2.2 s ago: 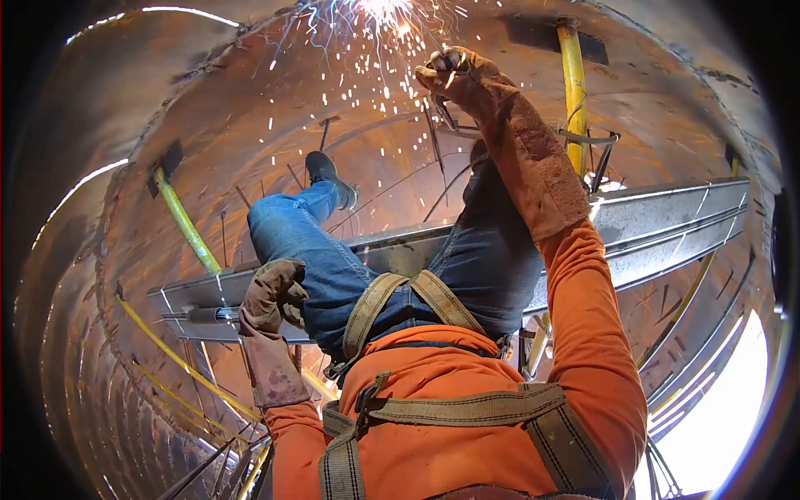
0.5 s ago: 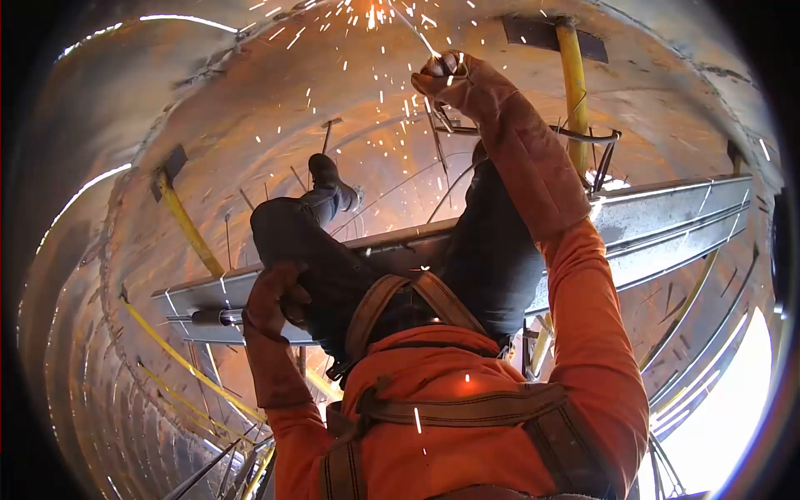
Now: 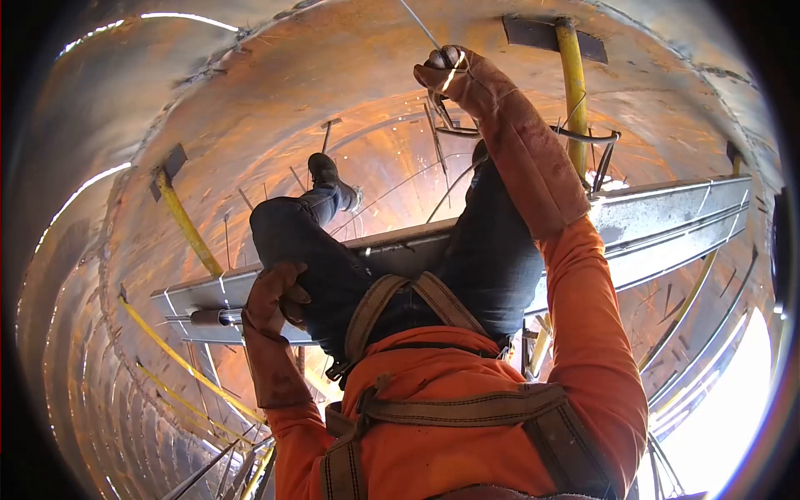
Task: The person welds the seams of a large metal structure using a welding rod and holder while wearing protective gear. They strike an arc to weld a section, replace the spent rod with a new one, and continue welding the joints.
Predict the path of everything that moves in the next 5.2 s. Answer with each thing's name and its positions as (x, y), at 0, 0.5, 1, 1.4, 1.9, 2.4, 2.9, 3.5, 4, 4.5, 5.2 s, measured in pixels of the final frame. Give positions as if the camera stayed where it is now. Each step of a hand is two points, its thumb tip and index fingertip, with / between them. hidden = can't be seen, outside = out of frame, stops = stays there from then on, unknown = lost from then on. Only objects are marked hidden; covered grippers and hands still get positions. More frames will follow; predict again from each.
right hand: (414, 71)/(434, 71) (445, 55)/(445, 60) (426, 66)/(435, 64) (436, 72)/(435, 69) (421, 52)/(435, 63) (424, 70)/(431, 67) (446, 53)/(448, 64) (444, 35)/(441, 55) (410, 68)/(429, 70) (435, 48)/(433, 60) (442, 37)/(446, 58)

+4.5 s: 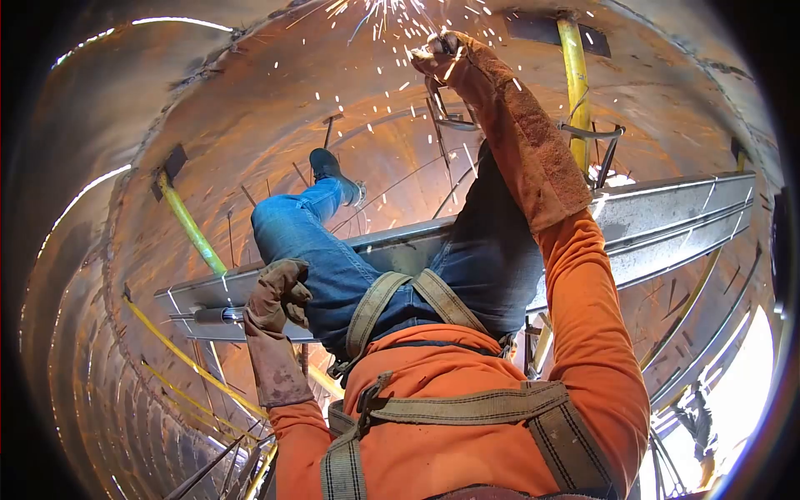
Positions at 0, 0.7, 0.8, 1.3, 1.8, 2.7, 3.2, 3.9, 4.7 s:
welding electrode holder: (436, 72) (434, 77) (435, 72) (436, 70) (437, 69) (448, 91) (389, 118) (419, 75) (407, 82)
short used welding rod: (426, 18) (412, 22) (421, 17) (426, 16) (427, 15) (433, 4) (406, 22) (490, 19) (446, 4)
right hand: (434, 43)/(432, 55) (441, 32)/(445, 53) (410, 47)/(432, 56) (433, 65)/(417, 58) (424, 30)/(421, 23) (421, 55)/(433, 66) (368, 79)/(380, 86) (429, 36)/(431, 40) (399, 34)/(419, 55)

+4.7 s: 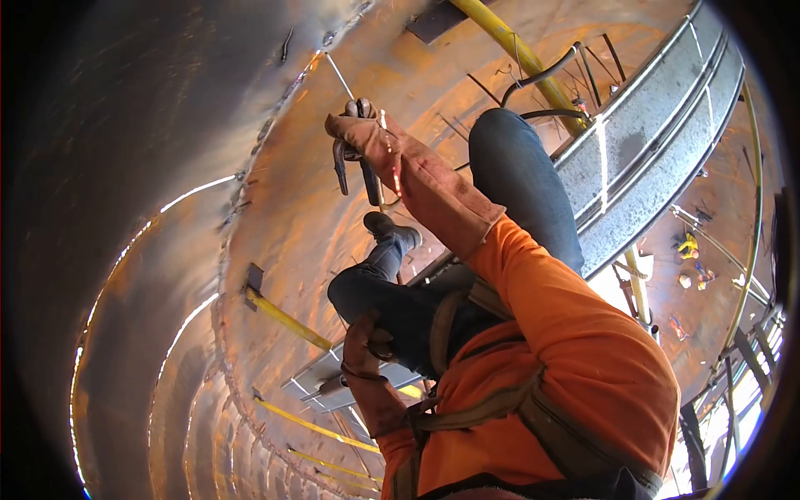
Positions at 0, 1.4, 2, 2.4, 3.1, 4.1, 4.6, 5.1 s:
short used welding rod: (340, 76) (338, 80) (337, 85) (336, 82) (334, 86) (328, 88) (329, 89) hidden
right hand: (329, 121)/(353, 126) (313, 122)/(318, 120) (315, 125)/(327, 130) (325, 123)/(318, 128) (329, 130)/(324, 136) (321, 126)/(319, 133) (324, 126)/(323, 134) unknown

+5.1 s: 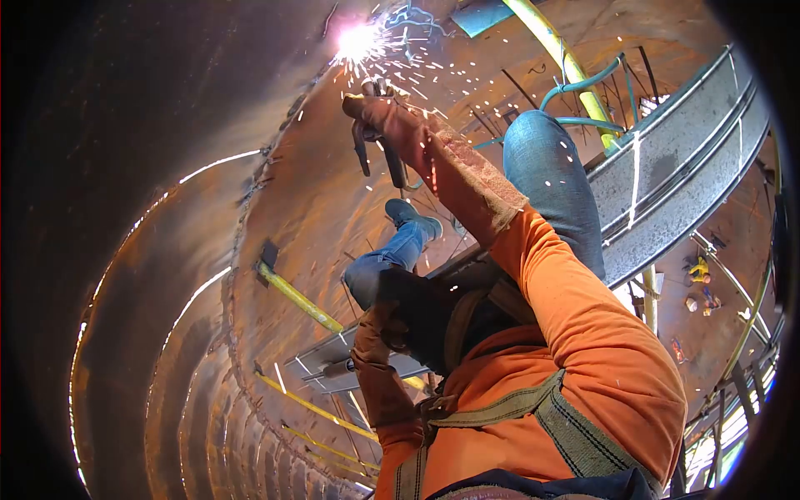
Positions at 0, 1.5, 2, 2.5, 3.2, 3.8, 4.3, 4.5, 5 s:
welding electrode holder: hidden hidden hidden hidden hidden hidden (380, 142) (382, 170) (380, 234)
short used welding rod: hidden hidden hidden hidden hidden hidden (360, 75) (350, 107) (311, 190)
left hand: (383, 306)/(393, 305) (384, 305)/(394, 304) (384, 306)/(394, 305) (383, 304)/(394, 301) (385, 304)/(394, 303) (384, 303)/(394, 302) (382, 303)/(394, 301) (382, 287)/(394, 280) (445, 274)/(438, 237)

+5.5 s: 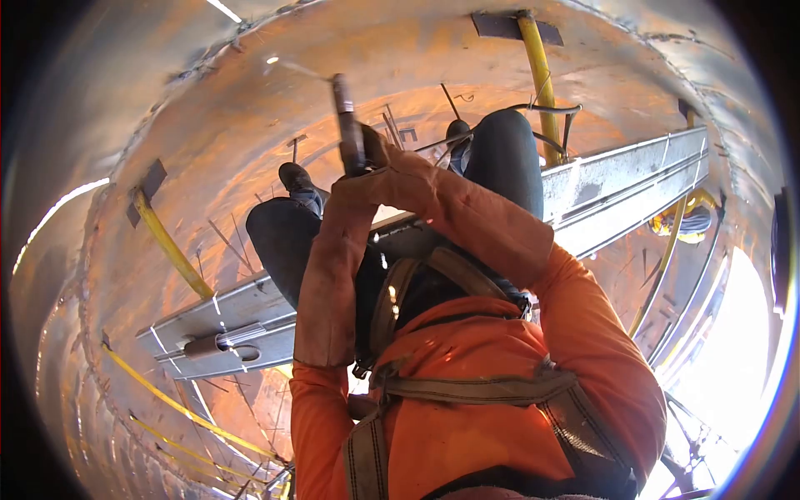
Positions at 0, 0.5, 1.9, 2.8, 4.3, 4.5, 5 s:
welding electrode holder: (351, 135) (374, 138) (324, 195) (333, 193) (429, 115) stops
short used welding rod: (301, 69) hidden hidden (256, 147) hidden hidden hidden
left hand: (355, 169)/(373, 165) (377, 181)/(395, 171) (312, 164)/(313, 179) (294, 154)/(279, 146) (316, 366)/(327, 370) (309, 422)/(311, 427) (234, 410)/(241, 417)
right hand: (339, 172)/(341, 161) (349, 184)/(348, 164) (334, 233)/(330, 180) (343, 217)/(339, 177) (418, 145)/(420, 143) (420, 143)/(422, 140) (413, 140)/(415, 149)

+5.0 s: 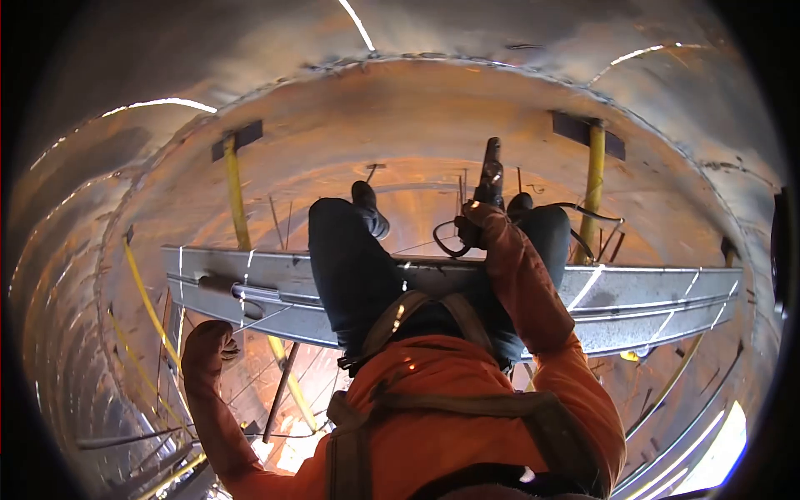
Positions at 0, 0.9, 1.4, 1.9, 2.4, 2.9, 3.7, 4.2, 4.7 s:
welding electrode holder: (489, 184) (345, 215) (297, 261) (296, 263) (298, 266) (299, 269) (354, 244) (487, 182) (597, 283)
long gray welding rod: hidden hidden (223, 304) (230, 295) (228, 296) (224, 297) (239, 227) (357, 168) (556, 215)
left hand: (224, 333)/(225, 341) (250, 302)/(258, 304) (216, 286)/(232, 280) (220, 283)/(237, 275) (218, 283)/(236, 275) (218, 282)/(234, 275) (227, 210)/(251, 199) (321, 160)/(359, 140) (549, 182)/(559, 197)
right hand: (467, 199)/(466, 207) (348, 252)/(347, 242) (303, 285)/(308, 277) (301, 291)/(310, 269) (306, 292)/(307, 267) (312, 295)/(311, 270) (373, 275)/(346, 254) (508, 174)/(485, 158) (615, 283)/(597, 274)

